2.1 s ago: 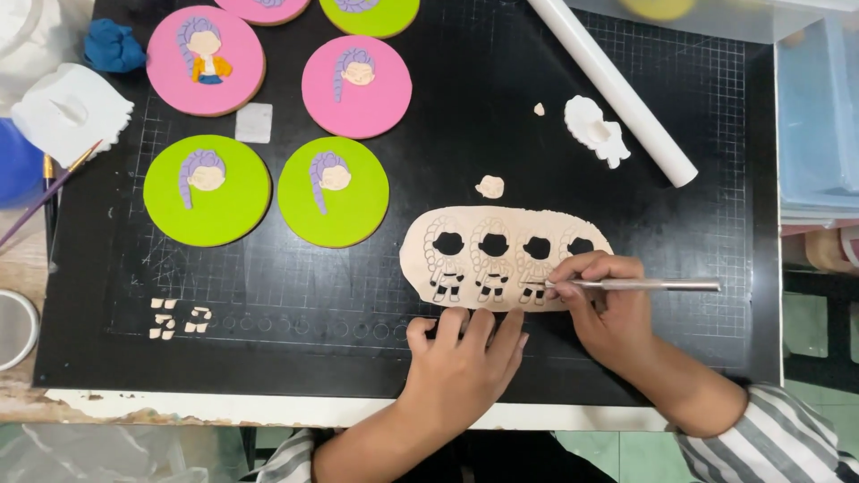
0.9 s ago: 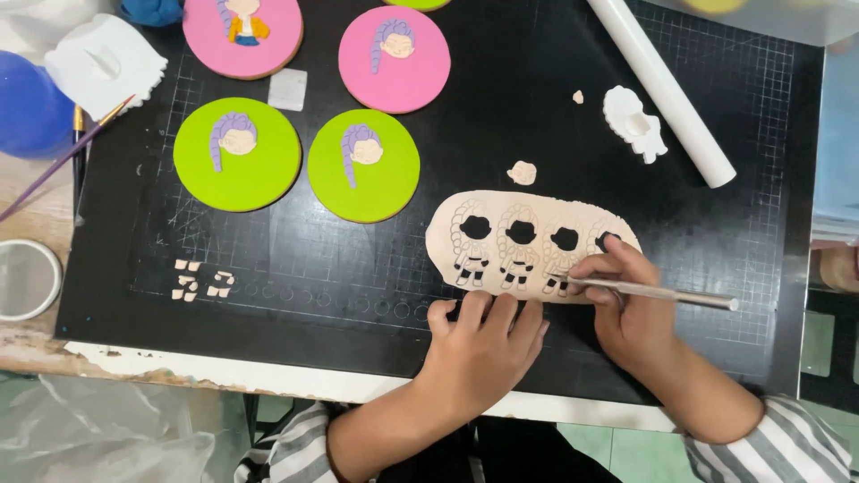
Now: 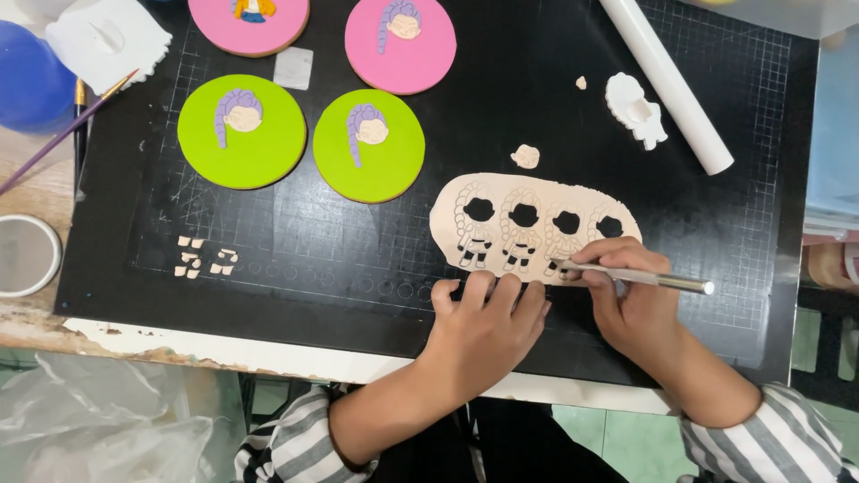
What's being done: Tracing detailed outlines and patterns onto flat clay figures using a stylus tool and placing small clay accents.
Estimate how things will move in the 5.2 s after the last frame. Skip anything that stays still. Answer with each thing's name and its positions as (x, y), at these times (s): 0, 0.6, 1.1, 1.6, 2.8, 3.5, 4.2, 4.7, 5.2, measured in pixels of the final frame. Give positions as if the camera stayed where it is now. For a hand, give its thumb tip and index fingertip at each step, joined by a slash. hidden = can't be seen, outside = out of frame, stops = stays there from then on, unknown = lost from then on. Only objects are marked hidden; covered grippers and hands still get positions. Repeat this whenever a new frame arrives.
silver craft knife: (632, 275) (643, 275) (644, 275) (646, 282) (629, 303) (621, 251) (571, 218) (570, 213) (589, 217)
left hand: (541, 295)/(528, 291) (541, 298)/(528, 289) (539, 295)/(526, 295) (539, 293)/(523, 296) (518, 292)/(514, 299) (519, 293)/(507, 312) (533, 303)/(519, 302) stops
right hand: (591, 273)/(609, 258) (604, 270)/(606, 257) (601, 277)/(607, 256) (595, 283)/(611, 262) (590, 301)/(607, 277) (580, 256)/(585, 243) (543, 246)/(557, 226) (543, 239)/(563, 219) (556, 242)/(574, 220)

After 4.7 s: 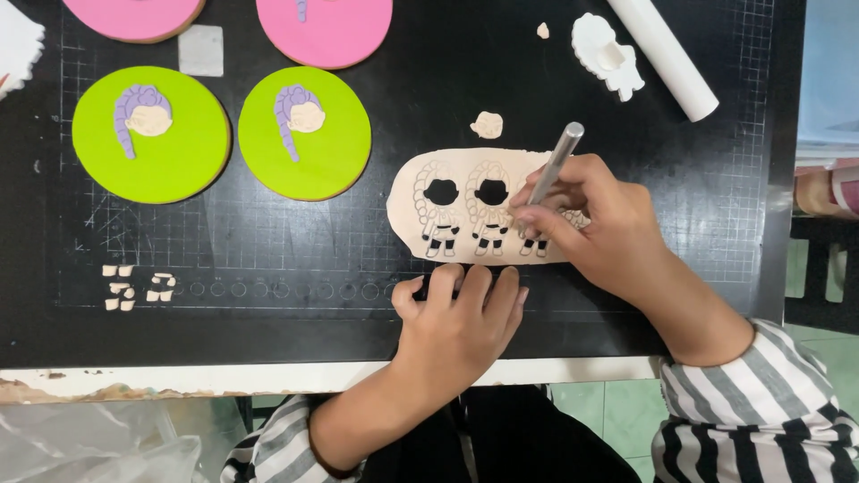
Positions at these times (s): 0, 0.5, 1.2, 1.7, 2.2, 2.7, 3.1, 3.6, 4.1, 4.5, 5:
silver craft knife: (546, 178) (567, 180) (656, 209) (604, 220) (592, 221) (586, 229) (572, 291) (556, 344) (577, 341) (599, 321) (634, 313)
left hand: (515, 281)/(502, 282) (514, 283)/(504, 279) (515, 285)/(506, 278) (513, 281)/(504, 283) (513, 281)/(499, 288) (513, 278)/(498, 290) (516, 275)/(495, 298) (506, 285)/(495, 297) (512, 274)/(505, 274) (516, 275)/(509, 250) (511, 271)/(510, 241)
right hand: (520, 210)/(539, 186) (534, 211)/(551, 185) (594, 204)/(616, 196) (542, 232)/(554, 221) (535, 235)/(550, 216) (528, 242)/(540, 229) (534, 282)/(548, 261) (533, 319)/(534, 307) (552, 327)/(551, 307) (569, 305)/(569, 293) (598, 299)/(597, 286)

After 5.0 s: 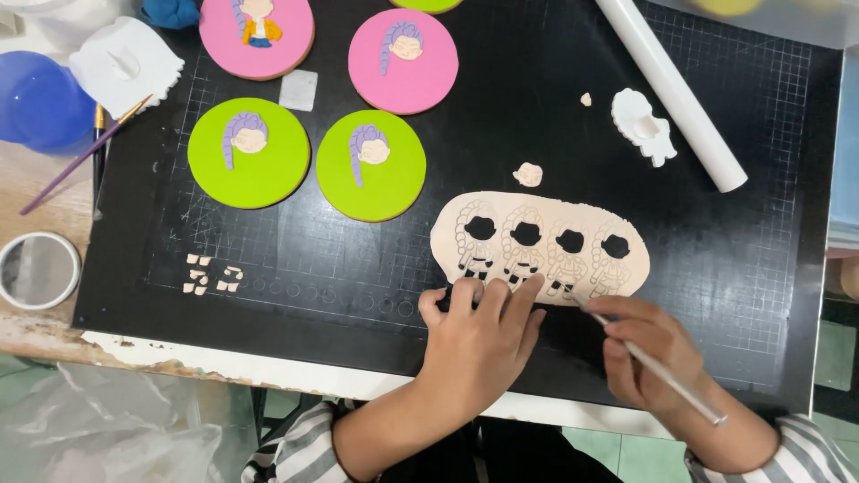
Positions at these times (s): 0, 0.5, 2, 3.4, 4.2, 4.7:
silver craft knife: (648, 361) (658, 304) (664, 279) (663, 264) (658, 264) (637, 253)
tiny beige clay piece: hidden hidden hidden (555, 290) (446, 260) (172, 230)
left hand: (534, 306)/(537, 278) (537, 297)/(546, 270) (534, 302)/(545, 287) (544, 304)/(545, 291) (444, 274)/(441, 257) (162, 238)/(155, 229)
right hand: (615, 343)/(615, 331) (631, 300)/(635, 286) (650, 277)/(636, 265) (663, 264)/(641, 252) (671, 260)/(663, 247) (658, 247)/(643, 229)

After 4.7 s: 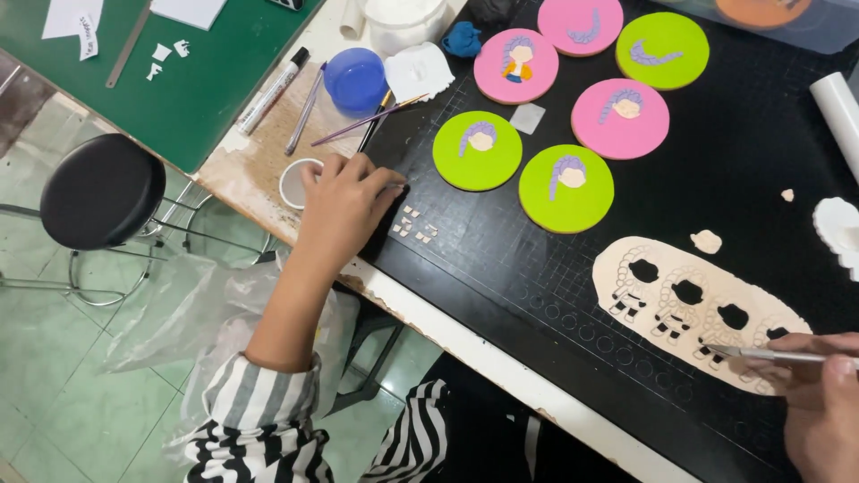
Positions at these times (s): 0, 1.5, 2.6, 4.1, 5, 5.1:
silver craft knife: (805, 357) (805, 355) (817, 356) outside stops
tiny beige clay piece: (407, 186) (410, 198) (413, 201) stops
left hand: (399, 189)/(397, 182) (403, 197)/(402, 196) (407, 201)/(412, 198) (723, 425)/(723, 410) stops
right hand: (835, 357)/(819, 336) (832, 352)/(814, 333) (829, 352)/(820, 336) (799, 361)/(830, 354) (801, 364)/(827, 347) (799, 365)/(826, 344)

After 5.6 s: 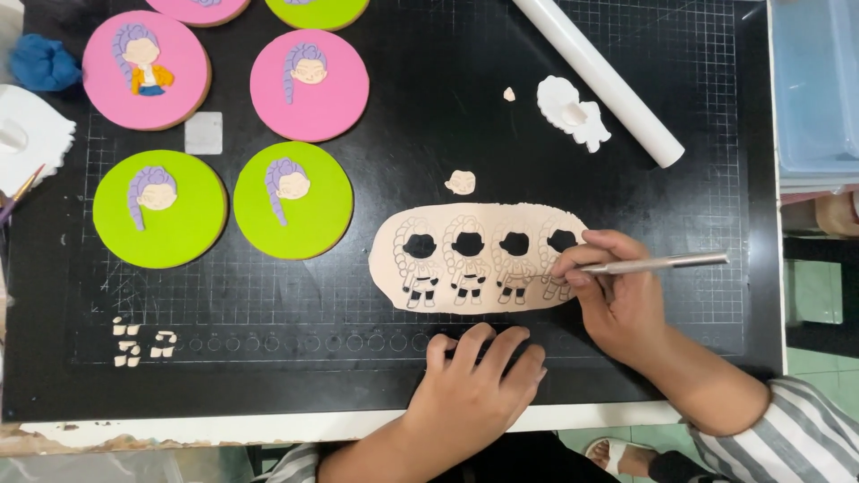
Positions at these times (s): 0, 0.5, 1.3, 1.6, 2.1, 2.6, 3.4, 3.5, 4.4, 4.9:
silver craft knife: (631, 266) (624, 296) (621, 305) (622, 306) (620, 302) (622, 300) (610, 317) (608, 316) (609, 283) (612, 266)
left hand: (536, 362)/(530, 353) (535, 360)/(529, 353) (525, 354)/(520, 360) (514, 349)/(514, 369) (508, 353)/(511, 368) (500, 353)/(509, 362) (504, 351)/(506, 362) (500, 352)/(507, 362) stops
right hand: (575, 273)/(587, 239) (591, 296)/(579, 252) (580, 306)/(589, 277) (581, 307)/(596, 281) (589, 295)/(587, 278) (585, 303)/(604, 281) (565, 313)/(590, 294) (564, 315)/(585, 293) (571, 282)/(583, 262) (566, 272)/(591, 256)

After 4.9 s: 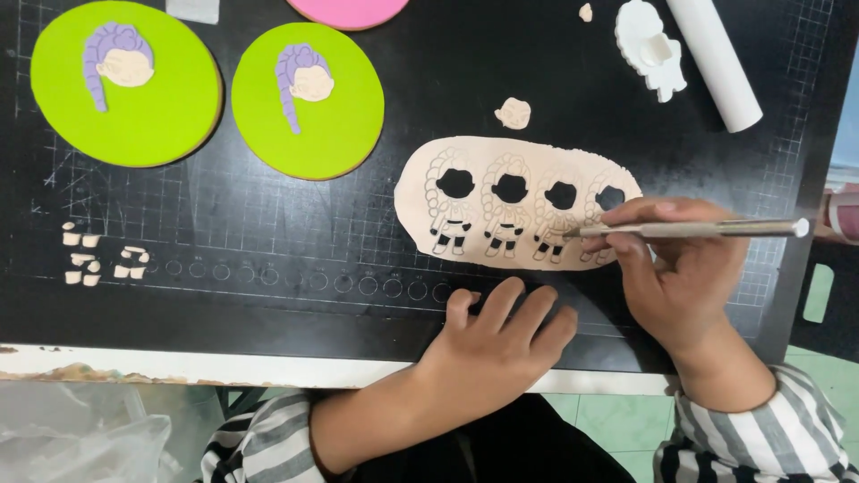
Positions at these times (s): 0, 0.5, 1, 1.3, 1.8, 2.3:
silver craft knife: (685, 229) (699, 216) (703, 219) (706, 218) (713, 208) (705, 191)
left hand: (534, 309)/(546, 322) (547, 308)/(548, 325) (545, 311)/(551, 321) (545, 309)/(550, 320) (557, 310)/(554, 320) (548, 264)/(555, 233)
right hand: (622, 231)/(665, 215) (629, 216)/(683, 209) (631, 219)/(691, 210) (635, 217)/(695, 209) (643, 214)/(697, 201) (647, 199)/(703, 181)

